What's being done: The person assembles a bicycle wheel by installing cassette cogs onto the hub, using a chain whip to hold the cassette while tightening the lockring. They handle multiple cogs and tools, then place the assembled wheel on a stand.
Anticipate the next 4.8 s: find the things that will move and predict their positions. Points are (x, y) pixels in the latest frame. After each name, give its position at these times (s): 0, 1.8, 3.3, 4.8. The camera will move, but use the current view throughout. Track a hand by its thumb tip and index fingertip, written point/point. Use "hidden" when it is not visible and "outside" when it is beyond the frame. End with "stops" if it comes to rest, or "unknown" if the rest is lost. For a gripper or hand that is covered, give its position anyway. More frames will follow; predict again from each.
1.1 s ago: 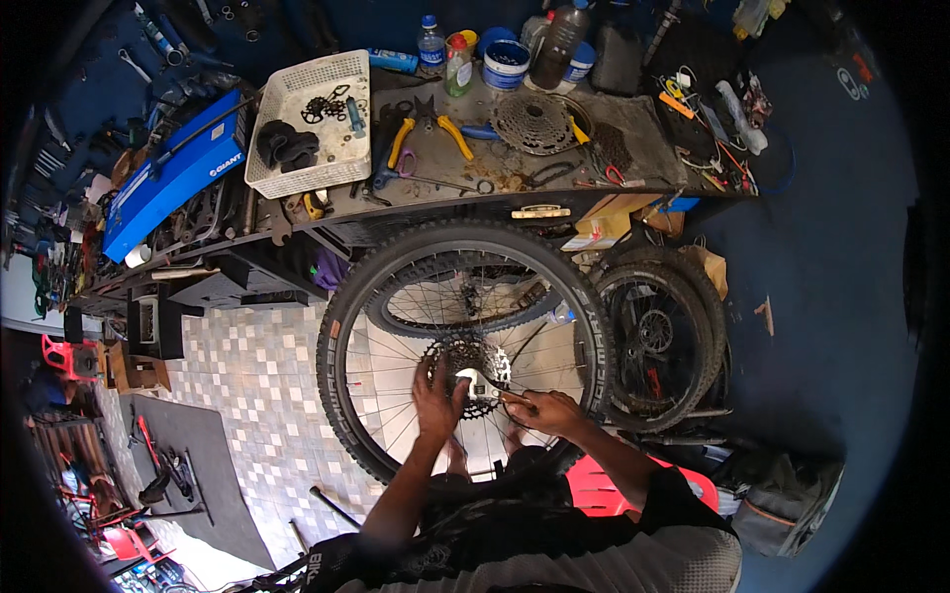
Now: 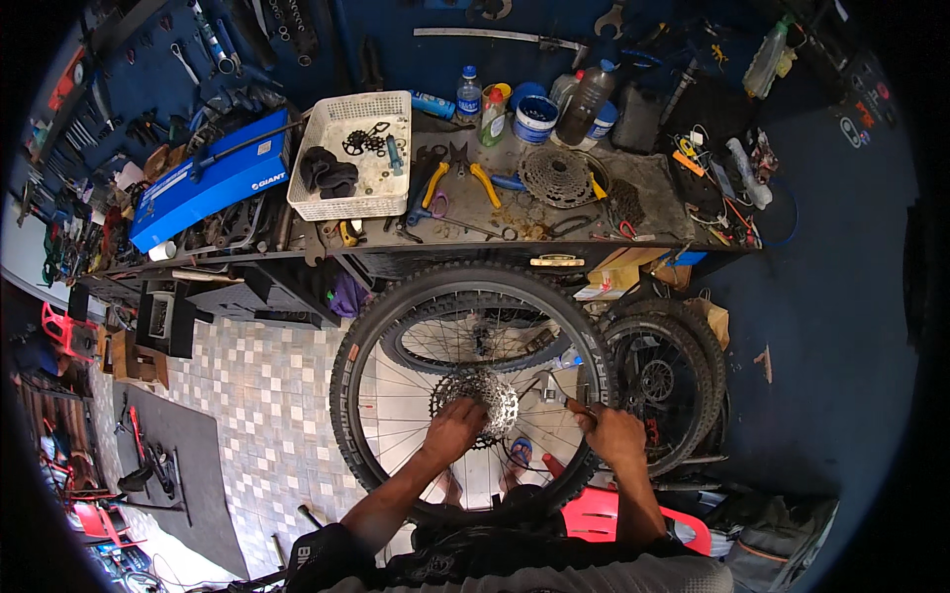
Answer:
bicycle wheel with cassette: (473, 396) (472, 399) (473, 398) (347, 484)
adjustable wrench with brown handle: (567, 400) (504, 225) (490, 220) (490, 220)
left hand: (482, 421)/(484, 405) (482, 421)/(471, 412) (348, 440)/(358, 452) (347, 494)/(316, 483)
right hand: (579, 420)/(594, 416) (514, 246)/(527, 233) (616, 398)/(614, 410) (418, 281)/(412, 271)

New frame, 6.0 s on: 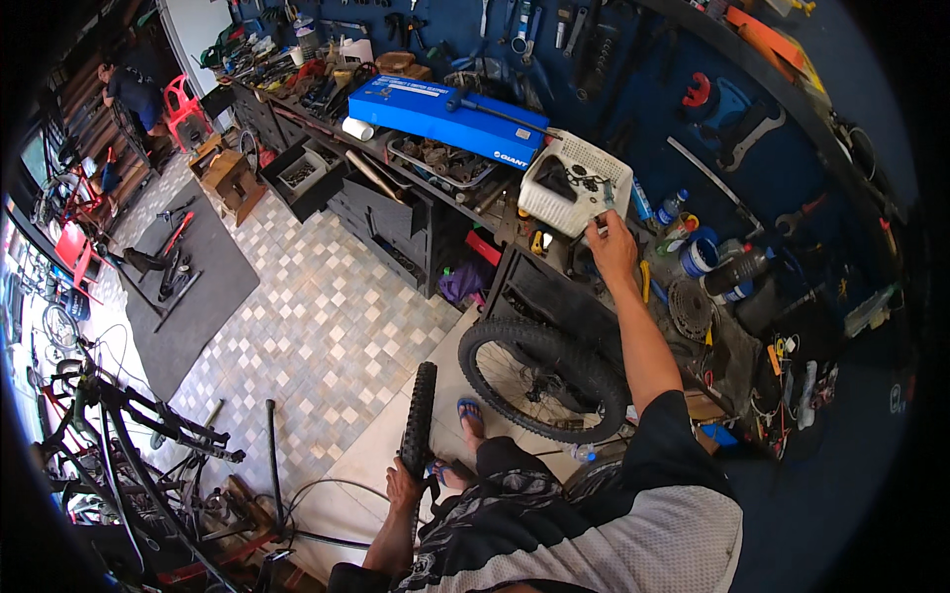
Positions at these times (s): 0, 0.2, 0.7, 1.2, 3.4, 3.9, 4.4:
bicycle wheel with cassette: (420, 440) (428, 441) (465, 428) stops
black thru axle: (592, 230) (588, 241) (528, 263) (510, 261) (516, 251) (540, 261) (549, 255)
dark rag: (555, 178) (555, 178) (555, 178) (555, 178) (518, 232) (541, 231) (578, 207)
left hand: (432, 482)/(402, 463) (440, 486)/(410, 463) (465, 351)/(455, 335) (488, 309)/(484, 308) (531, 260)/(522, 250) (538, 298)/(528, 295) (523, 307)/(515, 304)
right hand: (593, 223)/(602, 223) (606, 225)/(614, 229) (576, 215)/(577, 220) (542, 207)/(541, 210) (512, 241)/(506, 250) (544, 204)/(534, 214) (575, 201)/(589, 190)

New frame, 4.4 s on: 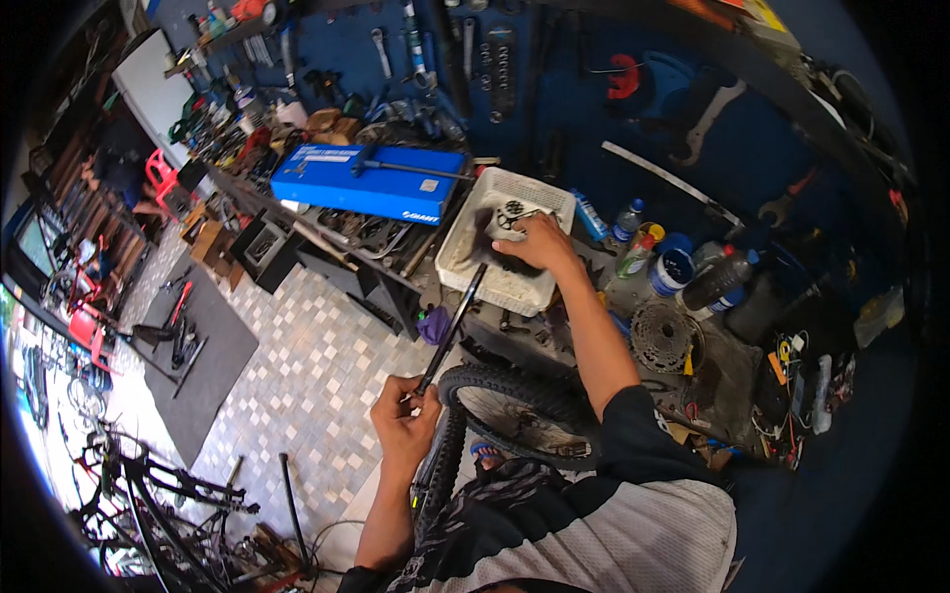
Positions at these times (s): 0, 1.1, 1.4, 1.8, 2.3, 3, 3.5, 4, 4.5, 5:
black thru axle: (451, 329) (417, 358) (396, 345) (357, 350) (323, 382) (332, 384) (382, 355) (429, 337) (436, 344) (405, 368)
left hand: (426, 389)/(418, 387) (401, 406)/(397, 412) (385, 401)/(382, 404) (357, 415)/(356, 419) (332, 442)/(330, 447) (328, 447)/(345, 453) (366, 415)/(384, 425) (406, 396)/(418, 408) (412, 397)/(423, 407) (397, 417)/(411, 425)
right hand: (496, 248)/(518, 228) (664, 287)/(682, 263) (541, 311)/(521, 265) (414, 371)/(352, 355) (376, 384)/(314, 386) (386, 425)/(325, 423) (430, 386)/(390, 354) (459, 401)/(426, 366) (543, 355)/(542, 332) (559, 335)/(564, 310)

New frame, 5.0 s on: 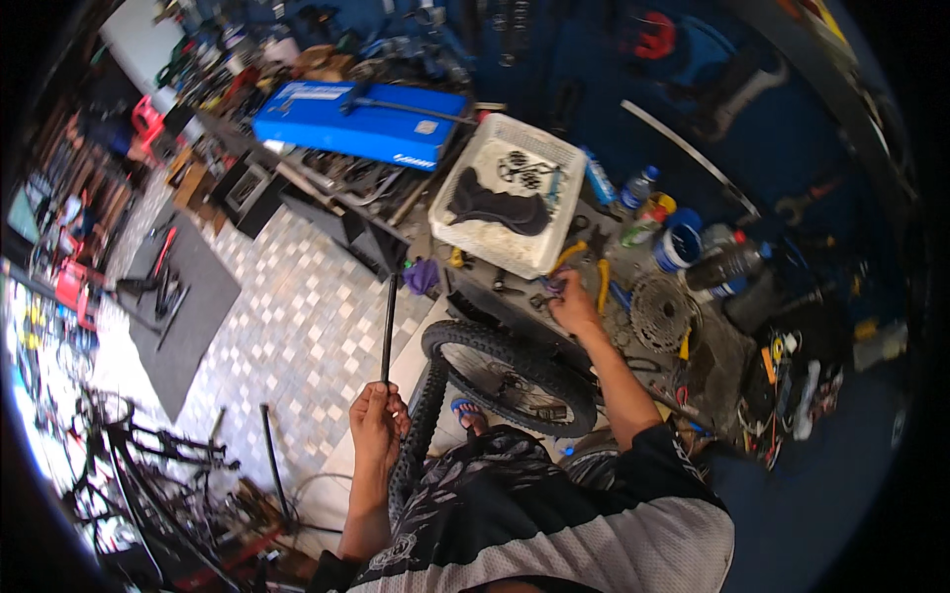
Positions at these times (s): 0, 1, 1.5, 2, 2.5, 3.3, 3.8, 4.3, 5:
bicycle wheel with cassette: (416, 442) (403, 471) (412, 474) (408, 483) (411, 477) (383, 352) (392, 319) (414, 323) (414, 323)
black thru axle: (389, 329) outside outside outside (282, 560) (287, 478) (265, 408) (298, 318) (499, 242)
blue T-handle hex key: (554, 289) (396, 461) (416, 495) (396, 500) (435, 437) (382, 349) (413, 301) (535, 222) (582, 304)
left hand: (378, 383)/(393, 391) (375, 566)/(380, 559) outside outside (303, 588)/(310, 582) (303, 516)/(311, 512) (268, 450)/(277, 449) (277, 359)/(283, 355) (464, 221)/(471, 212)
right hand: (554, 300)/(562, 273) (406, 464)/(416, 458) (422, 499)/(429, 488) (406, 502)/(411, 494) (420, 453)/(454, 431) (389, 379)/(399, 344) (407, 324)/(425, 301) (544, 251)/(550, 237) (592, 335)/(594, 320)

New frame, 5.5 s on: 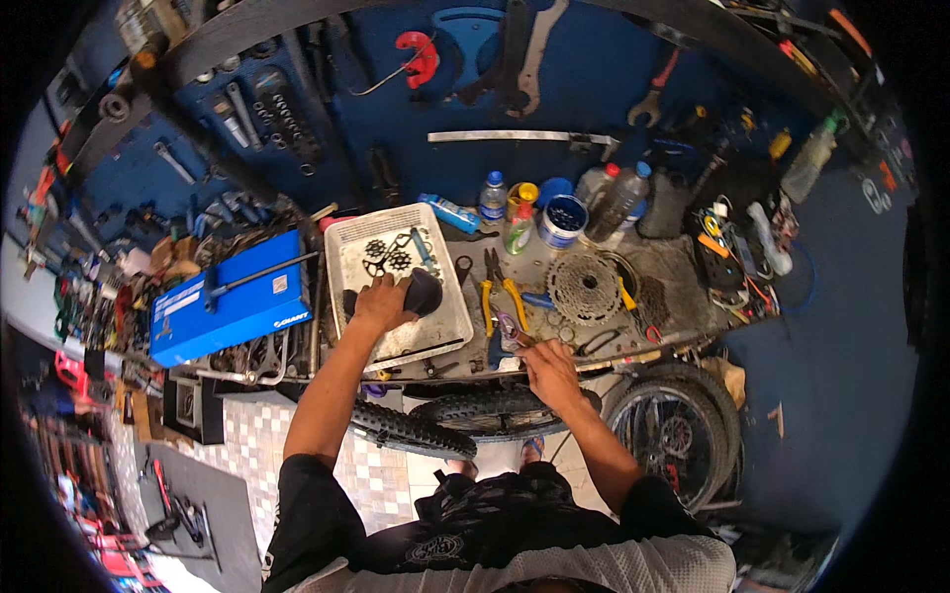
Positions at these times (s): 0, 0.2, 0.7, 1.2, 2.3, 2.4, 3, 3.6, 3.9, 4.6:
dark rag: (413, 295) (411, 297) (383, 313) (399, 372) stops
white plastic basket: (396, 285) (396, 285) (398, 286) (393, 283) (446, 340) (447, 341) (444, 333) stops
blue grease syringe: (420, 246) (420, 246) (420, 246) (420, 246) (470, 279) (472, 280) (480, 282) (567, 302) (589, 318) (531, 362)
black derailleur pulley wheel: (399, 259) (399, 259) (399, 259) (399, 259) (399, 259) (399, 259) (399, 259) (456, 303) (443, 318) (461, 381)
left hand: (410, 315)/(404, 288) (390, 307)/(396, 297) (358, 309)/(347, 306) (340, 325)/(331, 318) (396, 398)/(387, 389) (397, 398)/(387, 387) (401, 338)/(389, 318) (458, 312)/(445, 294) (444, 323)/(446, 323) (449, 399)/(447, 372)
right hand: (531, 366)/(521, 354) (528, 373)/(520, 359) (527, 366)/(530, 357) (536, 370)/(541, 355) (470, 312)/(469, 305) (472, 310)/(472, 304) (494, 297)/(484, 285) (578, 312)/(580, 297) (611, 294)/(591, 293) (596, 302)/(556, 338)

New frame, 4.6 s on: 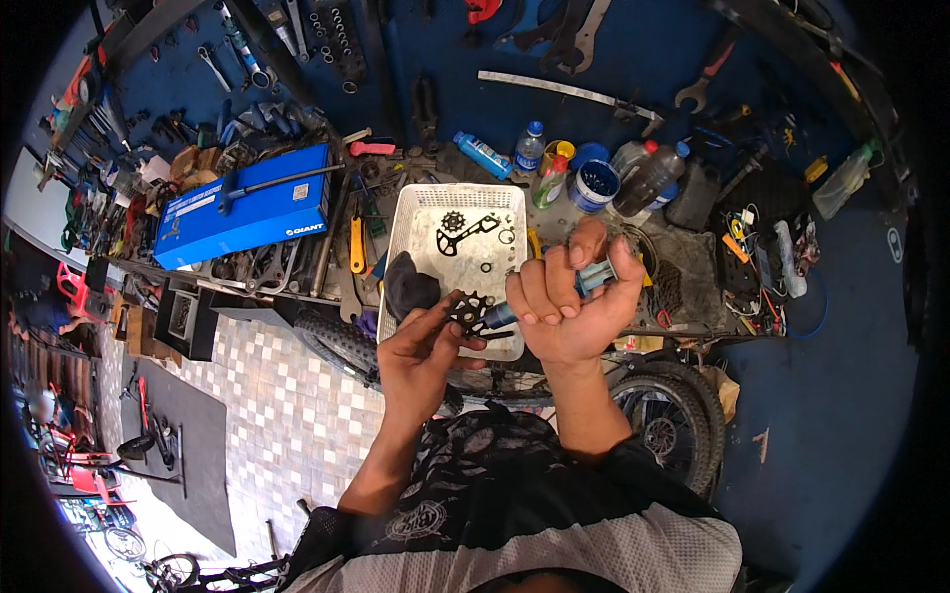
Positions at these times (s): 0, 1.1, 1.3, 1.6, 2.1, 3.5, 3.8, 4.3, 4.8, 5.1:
blue grease syringe: (549, 295) (532, 304) (556, 269) (507, 221) (512, 283) (505, 295) (549, 213) (540, 215) (467, 318) (472, 328)
black derailleur pulley wheel: (469, 311) (468, 325) (438, 318) (389, 327) (388, 328) (425, 348) (423, 340) (410, 337) (421, 306) (429, 305)
left hand: (455, 325)/(458, 298) (454, 340)/(453, 307) (424, 336)/(423, 307) (377, 334)/(376, 312) (377, 336)/(378, 316) (419, 353)/(420, 351) (416, 346)/(417, 343) (404, 340)/(406, 339) (421, 314)/(424, 311) (425, 319)/(428, 313)
right hand: (629, 238)/(585, 262) (588, 244)/(547, 279) (604, 207)/(562, 223) (490, 229)/(491, 221) (472, 304)/(470, 300) (473, 305)/(474, 298) (507, 225)/(508, 221) (499, 229)/(499, 226) (440, 314)/(436, 300) (445, 323)/(438, 308)

